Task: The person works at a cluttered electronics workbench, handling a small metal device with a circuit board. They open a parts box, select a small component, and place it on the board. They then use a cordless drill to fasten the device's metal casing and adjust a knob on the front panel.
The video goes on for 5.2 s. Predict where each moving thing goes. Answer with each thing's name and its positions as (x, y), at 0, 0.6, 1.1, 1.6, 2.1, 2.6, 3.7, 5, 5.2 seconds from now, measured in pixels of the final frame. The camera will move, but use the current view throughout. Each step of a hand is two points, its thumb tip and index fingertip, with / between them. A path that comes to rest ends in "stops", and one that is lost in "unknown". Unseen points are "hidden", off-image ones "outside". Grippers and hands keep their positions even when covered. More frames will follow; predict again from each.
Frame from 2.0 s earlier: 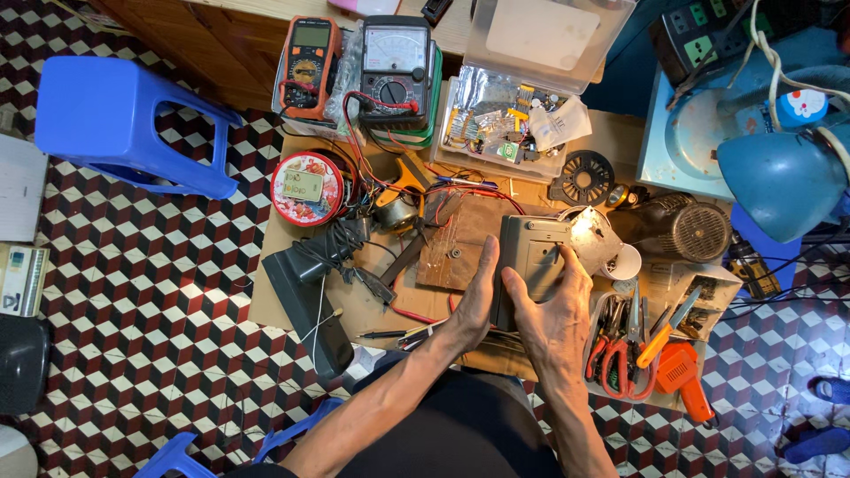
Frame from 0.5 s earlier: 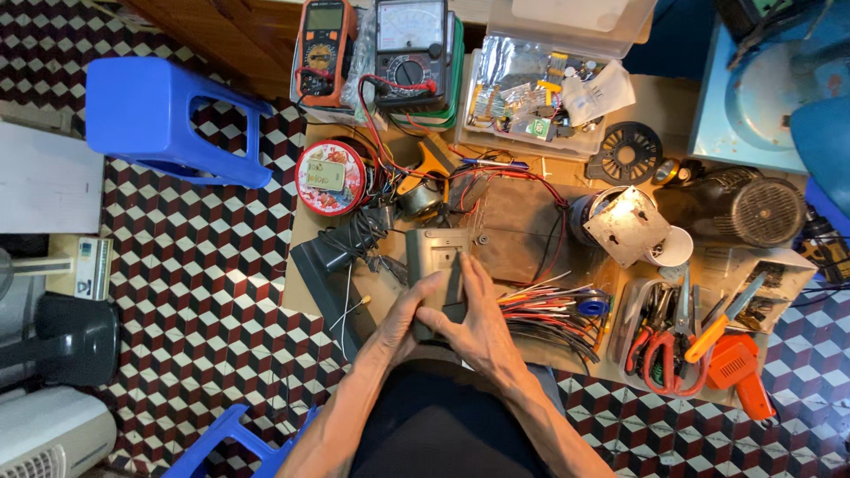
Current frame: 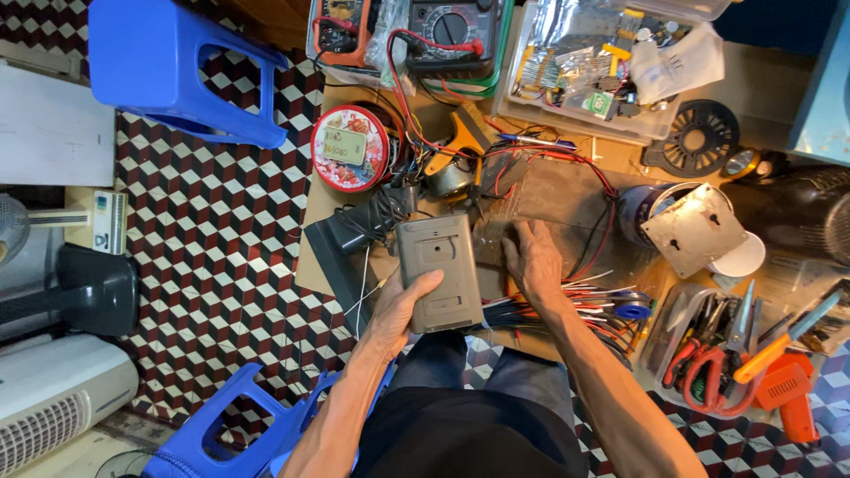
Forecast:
grey analog multimeter with metal casing: (440, 274) (488, 258) (540, 261) (518, 294) (512, 295) (614, 304) (657, 304) (628, 363) (624, 355)
left hand: (436, 274)/(440, 256) (486, 259)/(490, 239) (546, 267)/(545, 248) (522, 297)/(515, 286) (523, 306)/(515, 277) (626, 315)/(626, 297) (671, 293)/(653, 284) (641, 360)/(625, 350) (638, 358)/(622, 348)
right hand: (508, 240)/(514, 228) (559, 228)/(560, 223) (561, 244)/(568, 236) (533, 283)/(537, 275) (534, 287)/(544, 281) (660, 302)/(682, 298) outside/(814, 372) (789, 351)/(782, 345) (774, 329)/(776, 319)

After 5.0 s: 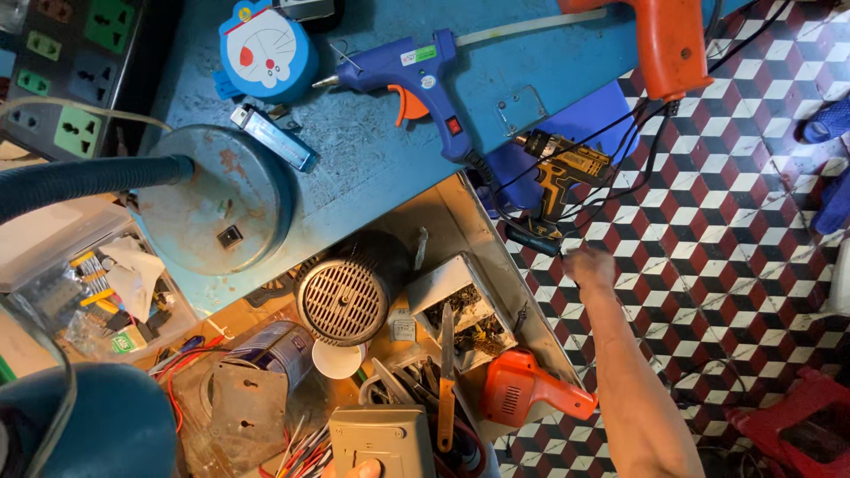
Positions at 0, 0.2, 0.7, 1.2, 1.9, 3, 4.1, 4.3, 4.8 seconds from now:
grey analog multimeter with metal casing: (381, 447) (379, 437) (386, 422) (391, 433) (398, 451) (316, 458) (267, 435) (259, 436) (268, 431)
yellow and black cordless drill: (560, 179) (560, 179) (564, 174) (560, 176) (582, 242) (817, 403) outside outside outside
right hand: (585, 244)/(579, 242) (562, 233)/(560, 222) (540, 217)/(550, 196) (542, 202)/(561, 188) (577, 261)/(588, 252) (748, 381)/(827, 363) outside outside outside

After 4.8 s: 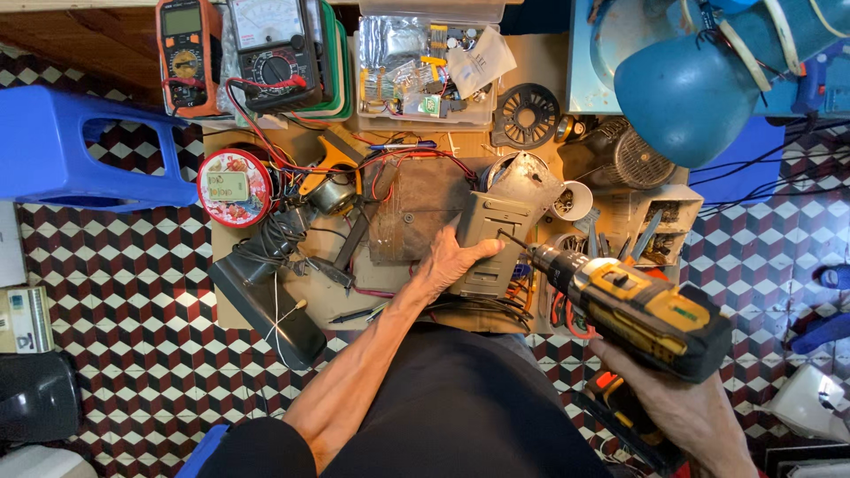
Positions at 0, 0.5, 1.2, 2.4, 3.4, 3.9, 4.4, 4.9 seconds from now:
grey analog multimeter with metal casing: (493, 244) (481, 263) (466, 271) (462, 295) (488, 302) (515, 295) (544, 288) (576, 280)
yellow and black cordless drill: (637, 325) (609, 304) (581, 307) (710, 381) (765, 355) (788, 248) (720, 205) (753, 188)
small metal screw: (501, 232) (489, 249) (478, 258) hidden hidden hidden hidden hidden
left hand: (497, 246)/(486, 223) (487, 261)/(473, 249) (474, 269)/(467, 254) (471, 284)/(468, 276) (495, 295)/(482, 273) unknown
right hand: (605, 359)/(599, 328) (586, 345)/(574, 315) (578, 353)/(556, 312) (713, 367)/(692, 351) (764, 337)/(756, 329) (787, 233)/(782, 228) (747, 176)/(739, 176) (752, 265)/(743, 261)

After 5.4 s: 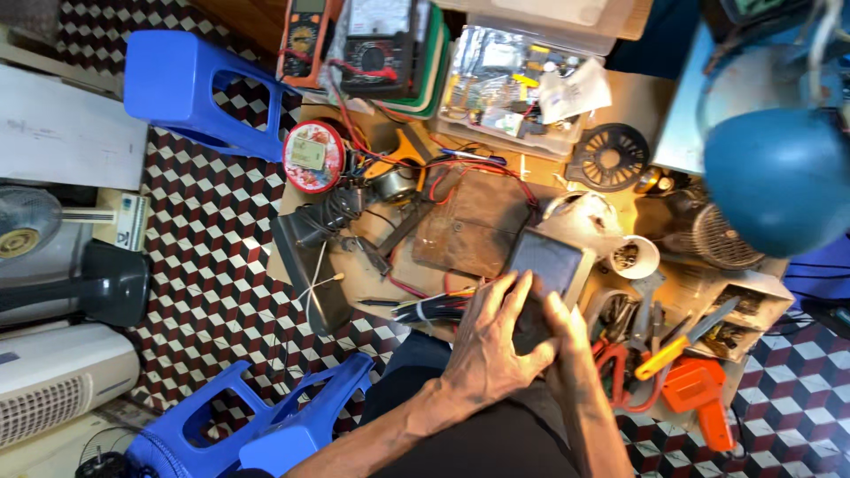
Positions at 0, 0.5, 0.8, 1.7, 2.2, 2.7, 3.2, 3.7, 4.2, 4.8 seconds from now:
grey analog multimeter with metal casing: (542, 289) (465, 264) (394, 231) (538, 231) (566, 231) (566, 229) (559, 232) (564, 237) (570, 242) (573, 242)
small round dark knob: (456, 226) (456, 226) (456, 226) (595, 266) (624, 257) (645, 259) (640, 262) (606, 246) (606, 248) (605, 261)
left hand: (551, 342)/(523, 274) (431, 244)/(449, 239) (377, 219)/(388, 215) (521, 217)/(536, 210) (554, 215)/(557, 211) (552, 215)/(552, 212) (545, 217)/(547, 213) (552, 223)/(551, 220) (557, 227)/(556, 227) (560, 230)/(565, 221)
right hand: (551, 296)/(535, 280) (500, 253)/(474, 252) (480, 245)/(492, 238) (605, 274)/(608, 265) (635, 265)/(636, 248) (659, 269)/(649, 263) (652, 273)/(650, 267) (604, 262)/(646, 239) (598, 262)/(643, 243) (620, 268)/(609, 252)

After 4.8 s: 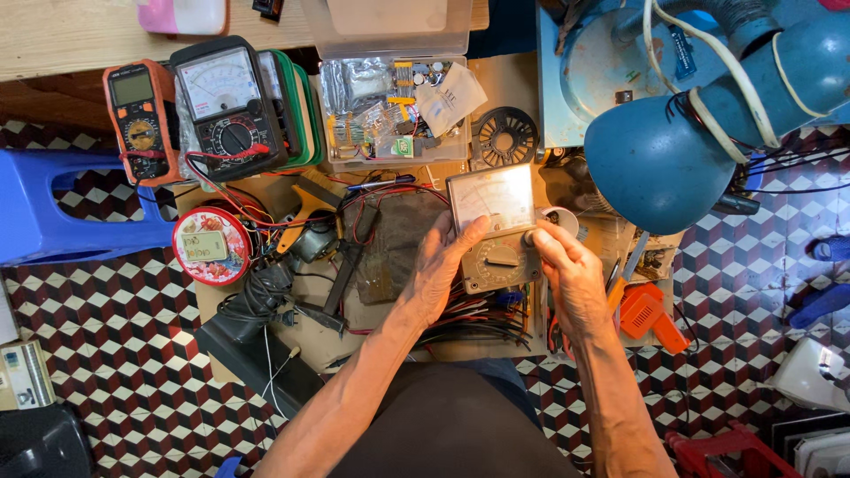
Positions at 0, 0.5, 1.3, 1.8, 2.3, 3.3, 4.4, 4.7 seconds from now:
grey analog multimeter with metal casing: (495, 227) (500, 230) (491, 232) (445, 246) (412, 255) (410, 248) stops
left hand: (480, 227)/(481, 211) (484, 227)/(485, 212) (479, 233)/(479, 210) (419, 245)/(430, 227) (400, 247)/(399, 237) (392, 286)/(390, 272) (388, 252)/(379, 243) (378, 267)/(373, 254)
right hand: (542, 237)/(528, 222) (537, 243)/(526, 228) (530, 245)/(522, 231) (481, 254)/(476, 239) (486, 319)/(494, 299) (472, 327)/(482, 307) (430, 287)/(434, 266) (408, 284)/(406, 260)

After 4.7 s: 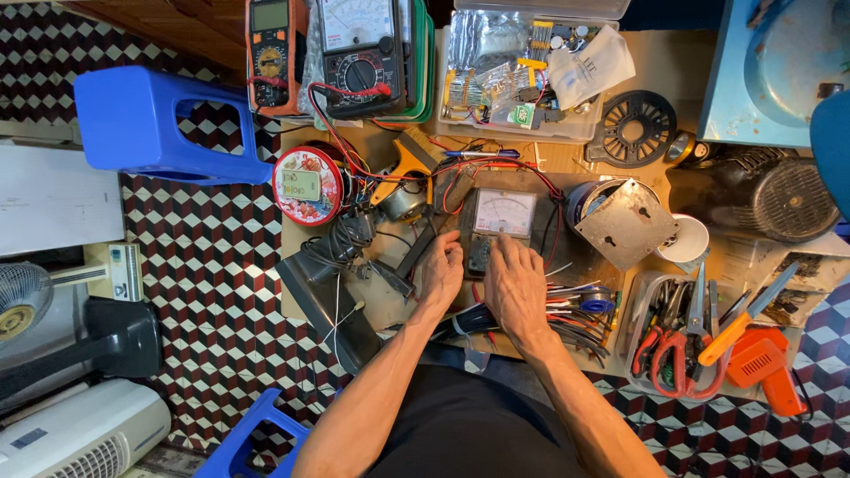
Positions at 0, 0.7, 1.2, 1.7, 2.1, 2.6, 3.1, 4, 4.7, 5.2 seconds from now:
grey analog multimeter with metal casing: (501, 232) (503, 229) (518, 256) (530, 254) (515, 265) (511, 268) (488, 257) (486, 261) (505, 241) (498, 239)
small round dark knob: hidden hidden hidden hidden hidden hidden hidden (516, 283) (525, 259) (516, 256)
left hand: (459, 247)/(454, 233) (480, 238)/(490, 224) (455, 226)/(478, 215) (431, 231)/(453, 226) (460, 247)/(486, 229) (464, 255)/(487, 224) (462, 265)/(466, 219) (443, 242)/(461, 217) (494, 228)/(484, 205) (485, 248)/(466, 216)
right hand: (490, 271)/(494, 245) (501, 254)/(527, 236) (546, 274)/(535, 252) (545, 285)/(545, 246) (542, 287)/(553, 239) (543, 290)/(561, 246) (558, 277)/(563, 237) (535, 280)/(527, 248) (543, 330)/(561, 303) (555, 354)/(561, 337)

